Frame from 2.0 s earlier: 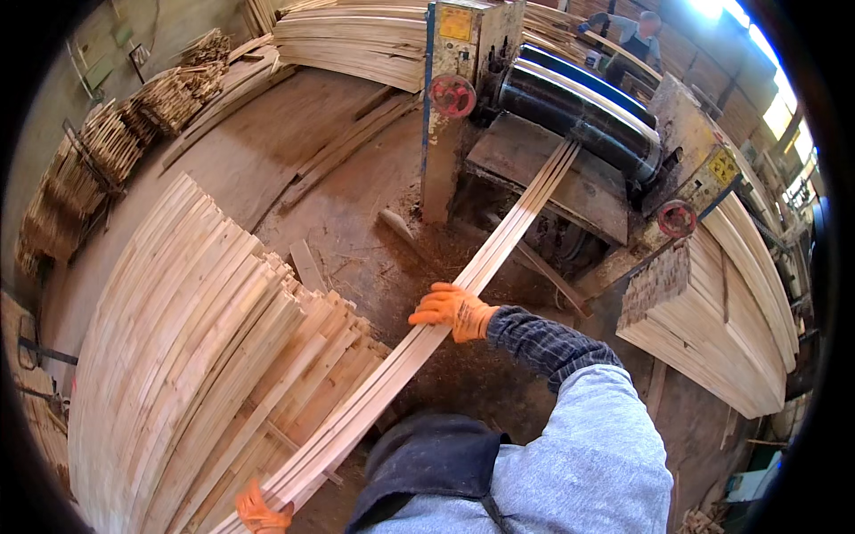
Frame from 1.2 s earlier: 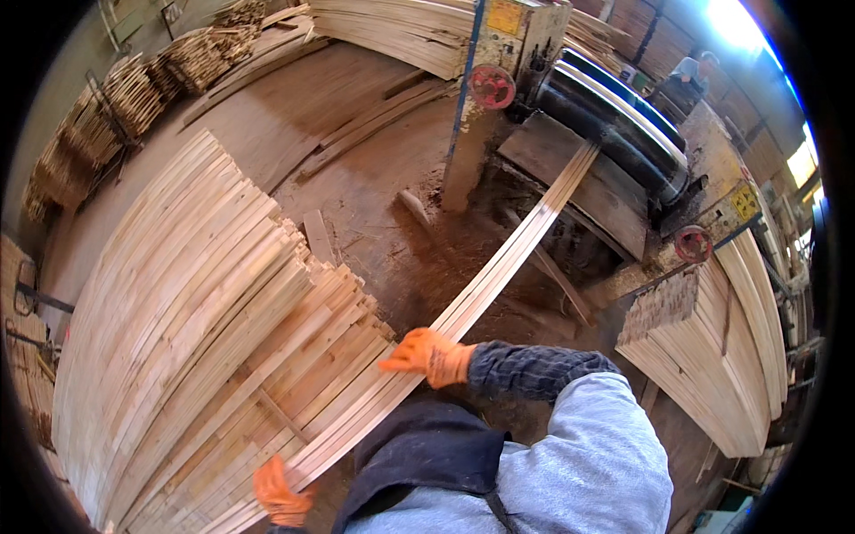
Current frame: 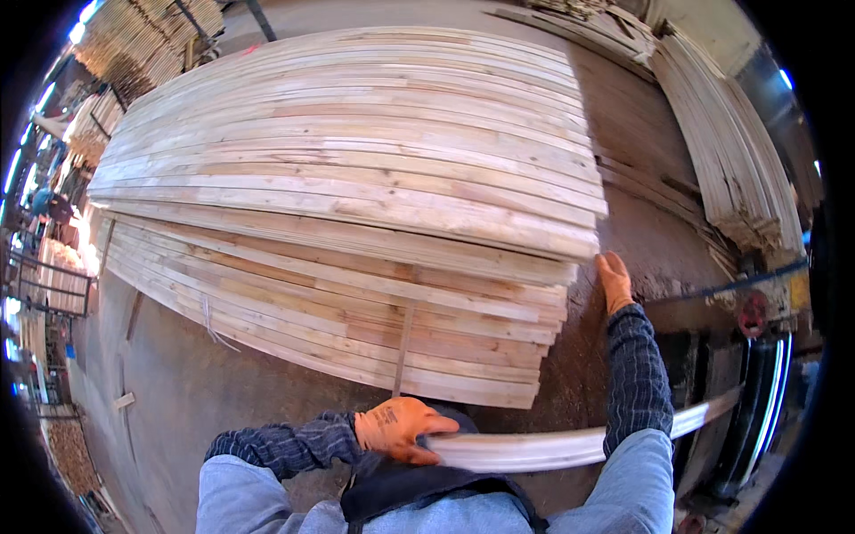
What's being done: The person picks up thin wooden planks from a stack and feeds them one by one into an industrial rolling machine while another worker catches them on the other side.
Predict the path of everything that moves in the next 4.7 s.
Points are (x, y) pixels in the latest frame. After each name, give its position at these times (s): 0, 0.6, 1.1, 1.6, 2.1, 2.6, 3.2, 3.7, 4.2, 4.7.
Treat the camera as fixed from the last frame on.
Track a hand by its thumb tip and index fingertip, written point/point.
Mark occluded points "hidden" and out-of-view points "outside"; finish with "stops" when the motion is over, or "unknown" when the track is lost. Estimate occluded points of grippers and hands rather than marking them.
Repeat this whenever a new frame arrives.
bundle of thin wooden planks: (574, 447) (661, 363) (661, 363) (661, 363) hidden hidden hidden hidden hidden hidden
bundle of thin wooden planks: (341, 228) (305, 222) (312, 227) (351, 237) (311, 246) (241, 271) (349, 352) (496, 424) (541, 435) (565, 428)
left hand: (432, 458)/(456, 423) (301, 198)/(310, 208) (292, 208)/(304, 212) (288, 212)/(303, 218) (283, 223)/(304, 227) (414, 337)/(408, 325) (269, 331)/(287, 303) (375, 407)/(385, 382) (504, 450)/(529, 420) (383, 403)/(395, 379)
right hand: (596, 257)/(603, 251) (609, 247)/(606, 247) (590, 261)/(588, 254) (576, 264)/(577, 262) (565, 257)/(586, 257) (315, 314)/(325, 299) (545, 440)/(545, 397) (614, 448)/(628, 413) (557, 443)/(554, 408) (618, 428)/(630, 399)

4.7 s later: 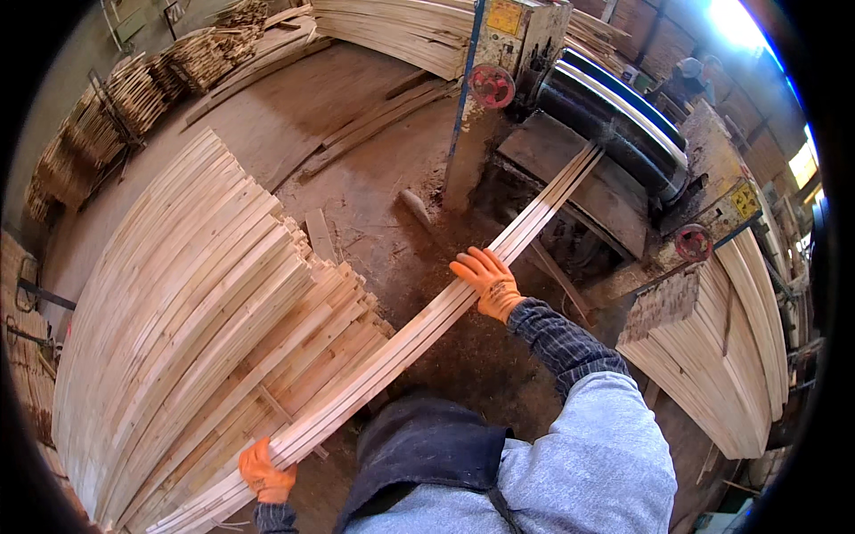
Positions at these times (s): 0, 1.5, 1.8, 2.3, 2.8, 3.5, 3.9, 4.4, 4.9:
bundle of thin wooden planks: (394, 358) (285, 439) (229, 424) (168, 344) (168, 344) hidden hidden hidden hidden
bundle of thin wooden planks: hidden (186, 406) (186, 406) (205, 386) (213, 433) (207, 491) (246, 467) (343, 438) (368, 389)
left hand: (291, 463)/(267, 442) (313, 479)/(282, 449) (331, 466)/(302, 434) (243, 406)/(240, 396) (211, 425)/(204, 422) (294, 459)/(300, 449) (240, 493)/(213, 465) (271, 495)/(255, 477) (328, 444)/(308, 417)
right hand: (479, 296)/(446, 272) (360, 382)/(340, 373) (321, 332)/(315, 318) (317, 255)/(342, 236) (342, 283)/(351, 271) (272, 465)/(272, 442) (370, 409)/(350, 378) (460, 367)/(424, 347) (428, 365)/(386, 345)

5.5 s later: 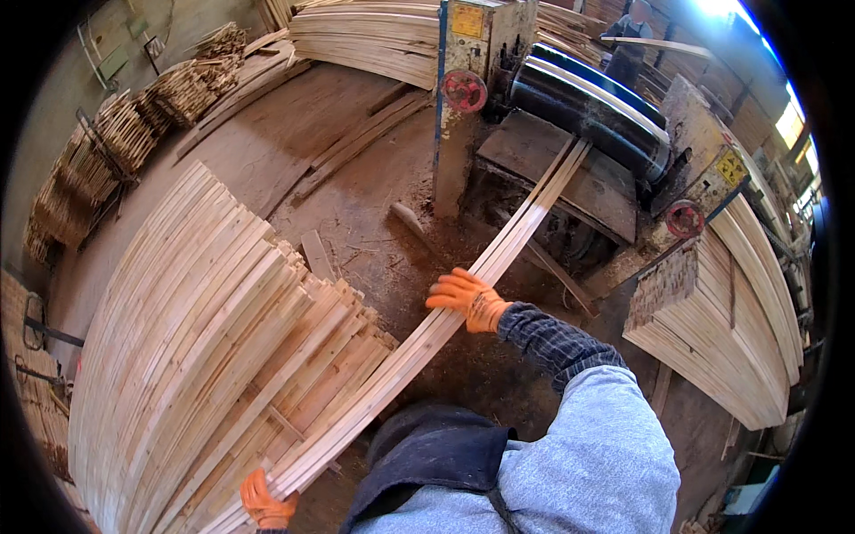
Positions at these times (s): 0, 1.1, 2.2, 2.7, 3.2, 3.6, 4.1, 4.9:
bundle of thin wooden planks: (394, 376) (390, 403) (445, 295) (316, 332) (243, 312) (243, 312) hidden hidden
bundle of thin wooden planks: hidden hidden hidden (204, 430) (211, 429) (222, 448) (214, 478) (210, 511)
left hand: (292, 493)/(265, 474) (308, 520)/(278, 500) (374, 426)/(347, 406) (248, 437)/(253, 431) (230, 426)/(239, 412) (247, 445)/(254, 428) (238, 458)/(251, 454) (280, 470)/(271, 454)
right hand: (461, 320)/(424, 303) (471, 323)/(429, 310) (384, 412)/(340, 397) (479, 325)/(447, 315) (469, 375)/(462, 344) (276, 398)/(251, 375) (294, 416)/(286, 397) (312, 464)/(316, 454)

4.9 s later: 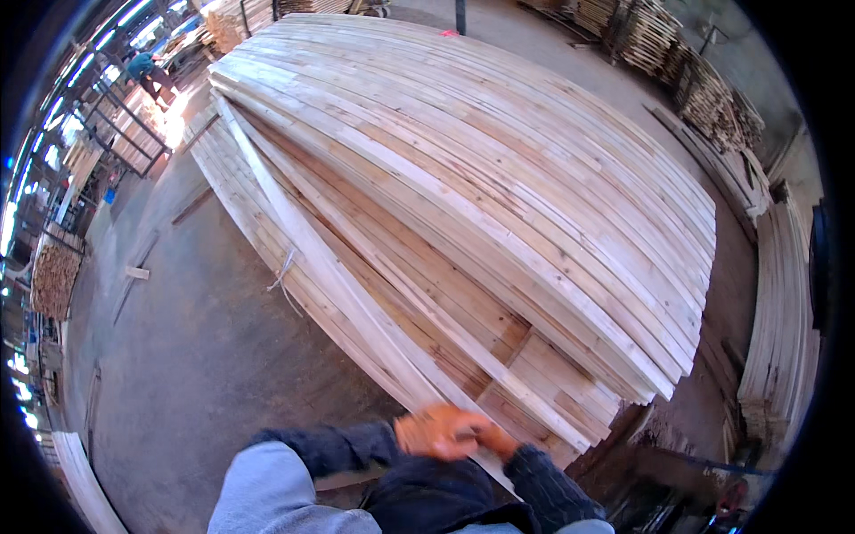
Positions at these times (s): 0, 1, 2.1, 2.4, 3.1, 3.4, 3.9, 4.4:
bundle of thin wooden planks: (350, 299) (553, 523) (508, 508) (505, 496) (508, 503) (529, 514) outside hidden
bundle of thin wooden planks: (377, 264) (377, 264) (377, 264) (377, 264) (377, 264) (377, 264) (377, 264) (365, 291)
left hand: (468, 451)/(482, 429) (479, 493)/(504, 475) (498, 521)/(533, 493) (434, 469)/(466, 444) (425, 479)/(453, 445) (439, 484)/(466, 455) (427, 360)/(405, 345) (411, 340)/(388, 336)
right hand: (456, 445)/(456, 428) outside/(606, 523) (549, 533)/(559, 513) outside/(577, 513) (567, 511)/(572, 491) (539, 485)/(539, 463) (475, 361)/(484, 333) (472, 387)/(481, 360)

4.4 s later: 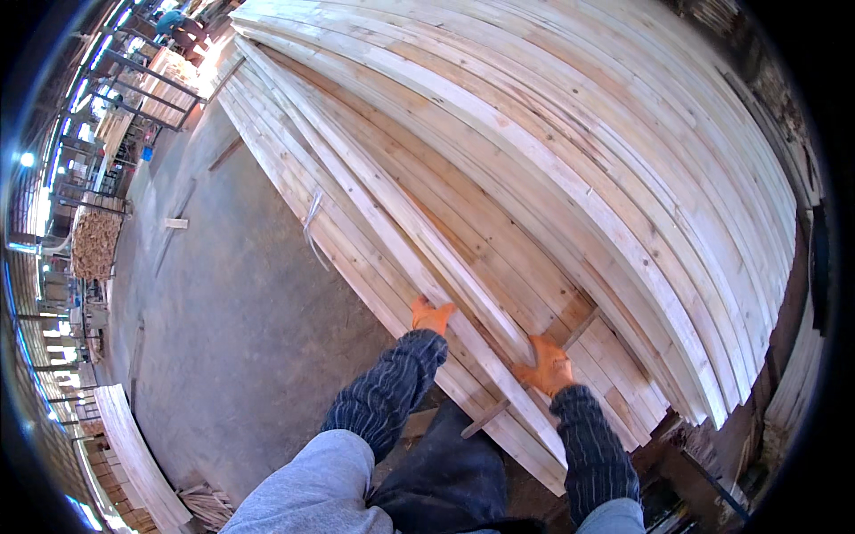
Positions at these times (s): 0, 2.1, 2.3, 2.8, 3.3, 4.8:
bundle of thin wooden planks: (398, 247) outside outside outside outside outside
left hand: (455, 301)/(429, 293) (496, 489)/(534, 477) (529, 522)/(562, 512) (462, 458)/(499, 451) (489, 507)/(527, 495) (486, 520)/(516, 504)
right hand: (517, 368)/(533, 335) outside outside outside outside/(573, 531) outside

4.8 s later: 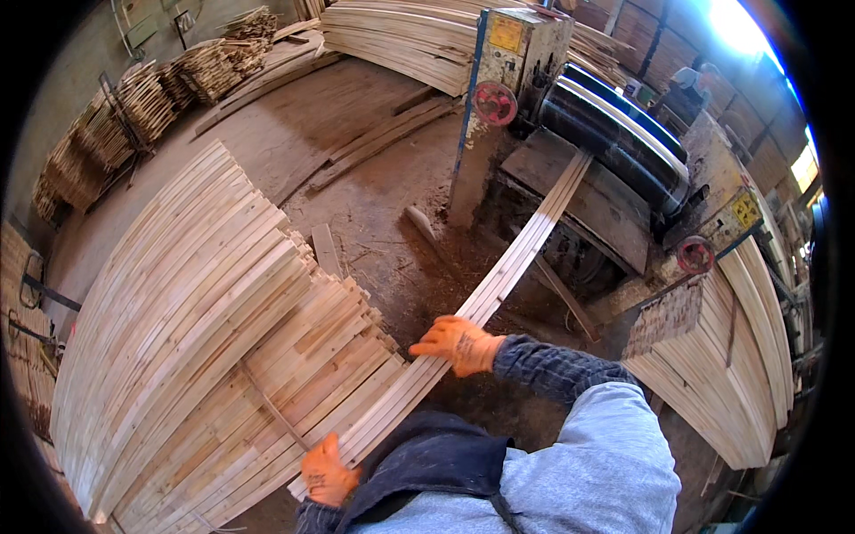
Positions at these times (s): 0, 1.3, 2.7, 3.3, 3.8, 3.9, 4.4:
bundle of thin wooden planks: (454, 336) (404, 246) hidden hidden hidden hidden hidden
bundle of thin wooden planks: hidden (217, 391) (190, 463) (204, 488) (244, 478) (259, 472) (350, 427)
left hand: (363, 463)/(337, 440) (229, 392)/(239, 382) (221, 439)/(232, 434) (306, 439)/(308, 429) (237, 493)/(216, 470) (235, 491)/(219, 470) (289, 483)/(273, 463)
right hand: (457, 363)/(412, 349) (392, 386)/(378, 366) (271, 411)/(274, 389) (255, 469)/(255, 443) (387, 409)/(359, 378) (417, 394)/(384, 369) (494, 340)/(458, 305)

